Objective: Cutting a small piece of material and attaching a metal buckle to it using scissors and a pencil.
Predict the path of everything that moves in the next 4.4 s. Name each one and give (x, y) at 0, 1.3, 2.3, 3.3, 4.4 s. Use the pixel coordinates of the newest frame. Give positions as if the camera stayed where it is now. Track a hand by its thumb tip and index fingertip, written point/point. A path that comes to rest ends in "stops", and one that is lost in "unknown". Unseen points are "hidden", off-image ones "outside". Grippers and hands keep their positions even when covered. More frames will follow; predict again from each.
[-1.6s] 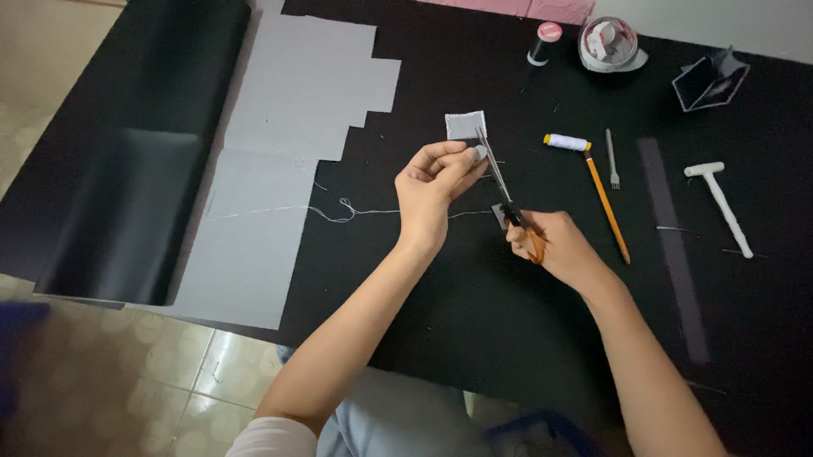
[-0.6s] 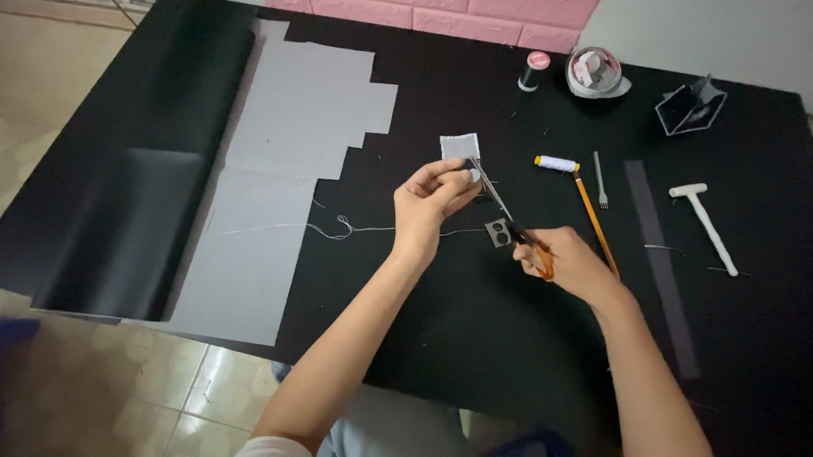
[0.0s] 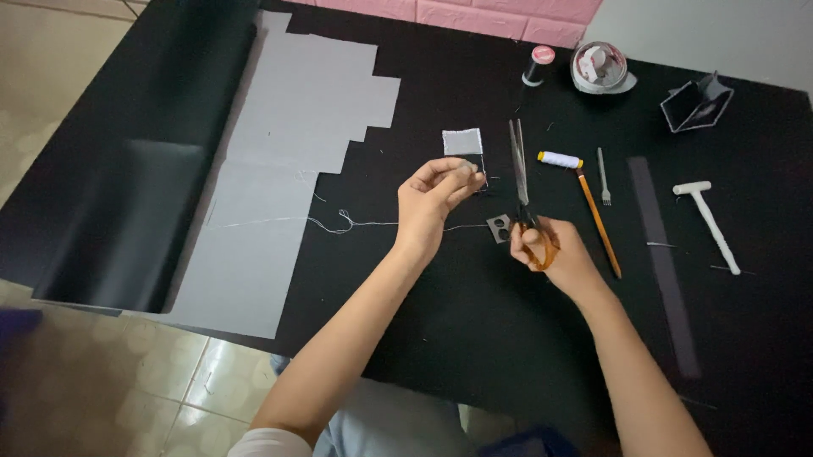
orange-handled scissors: (526, 213) (499, 222) (505, 224) (507, 225) (548, 196)
small round leather piece: (471, 169) (475, 166) (473, 167) (468, 168) (448, 157)
left hand: (470, 171)/(469, 158) (478, 168)/(476, 164) (471, 168)/(471, 167) (466, 164)/(467, 165) (436, 154)/(444, 152)
right hand: (515, 234)/(521, 248) (488, 242)/(501, 263) (497, 244)/(519, 270) (497, 248)/(525, 277) (532, 212)/(545, 220)

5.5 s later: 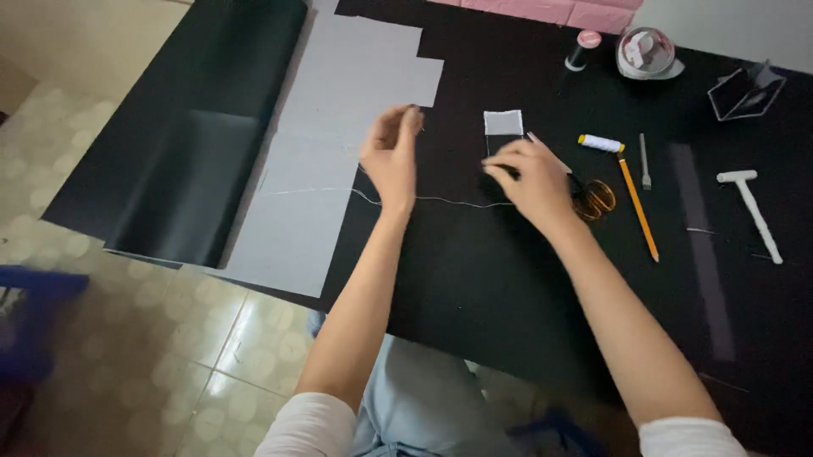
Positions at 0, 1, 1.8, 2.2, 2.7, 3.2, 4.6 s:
small round leather piece: (418, 114) (518, 174) (522, 173) (524, 169) (527, 170) (525, 170) (519, 195)
left hand: (414, 109)/(411, 106) (514, 175)/(520, 169) (522, 180)/(523, 173) (528, 184)/(527, 170) (524, 173)/(525, 168) (525, 171)/(526, 167) (517, 202)/(516, 194)
right hand: (486, 168)/(486, 164) (523, 169)/(523, 169) (526, 172)/(527, 169) (528, 168)/(527, 166) (534, 164)/(528, 163) (527, 171)/(525, 164) (526, 201)/(524, 197)

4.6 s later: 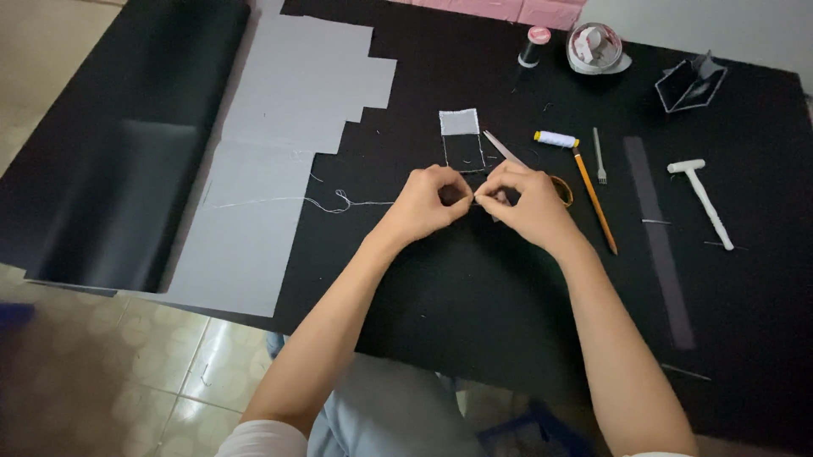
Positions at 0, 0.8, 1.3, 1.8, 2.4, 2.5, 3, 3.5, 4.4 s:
orange-handled scissors: (530, 171) (530, 171) (529, 177) (532, 167) (479, 203) stops
small round leather piece: (474, 196) (482, 178) (464, 163) (444, 142) (452, 147) (455, 149) (458, 152) (457, 150) (453, 147)
left hand: (472, 202)/(471, 195) (480, 182)/(481, 178) (461, 171)/(463, 167) (442, 147)/(444, 145) (456, 150)/(458, 146) stops
right hand: (481, 201)/(479, 197) (485, 179)/(483, 181) (539, 193)/(551, 192) (539, 190)/(547, 185) (458, 225)/(462, 228) (455, 221)/(465, 232) (463, 217)/(487, 247) stops

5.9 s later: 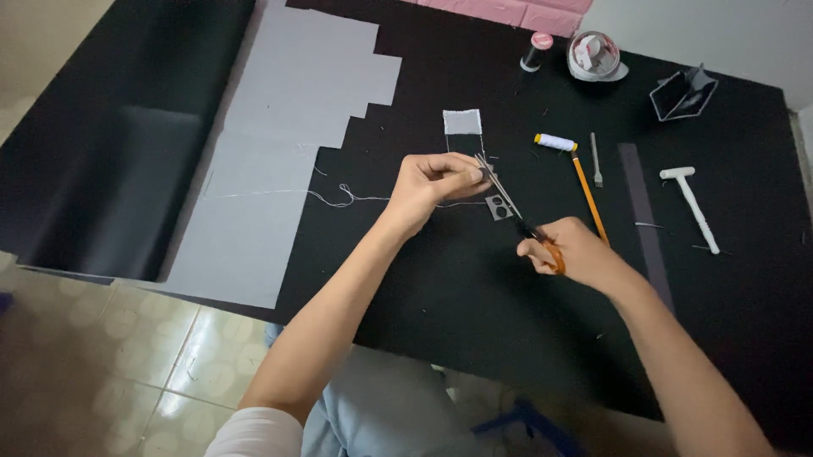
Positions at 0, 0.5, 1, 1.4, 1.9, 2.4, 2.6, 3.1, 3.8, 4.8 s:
orange-handled scissors: (522, 222) (541, 232) (555, 228) (582, 152) (538, 146) (558, 145) (549, 146) (545, 156) (498, 194) (503, 195)
small round leather piece: (484, 173) (490, 189) (490, 188) (470, 146) (496, 158) (512, 158) (504, 155) (502, 161) (473, 133) (474, 138)
left hand: (483, 178)/(484, 172) (487, 195)/(488, 190) (487, 190)/(488, 194) (466, 151)/(468, 151) (493, 165)/(494, 163) (503, 170)/(509, 160) (510, 163)/(506, 152) (499, 160)/(500, 153) (470, 134)/(473, 131) (475, 137)/(475, 131)
right hand: (507, 246)/(545, 274) (543, 256)/(575, 279) (569, 257)/(592, 263) (569, 180)/(584, 204) (494, 164)/(501, 152) (516, 158)/(523, 164) (503, 164)/(508, 161) (499, 165)/(506, 164) (482, 202)/(486, 234) (484, 216)/(506, 240)

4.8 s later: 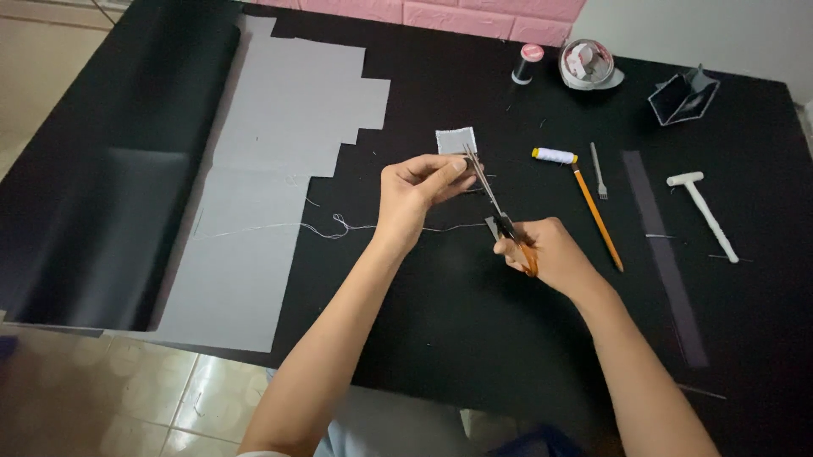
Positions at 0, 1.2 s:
orange-handled scissors: (503, 220) (532, 210)
left hand: (469, 163)/(469, 156) (436, 179)/(436, 184)
right hand: (485, 243)/(510, 267) (507, 228)/(536, 249)

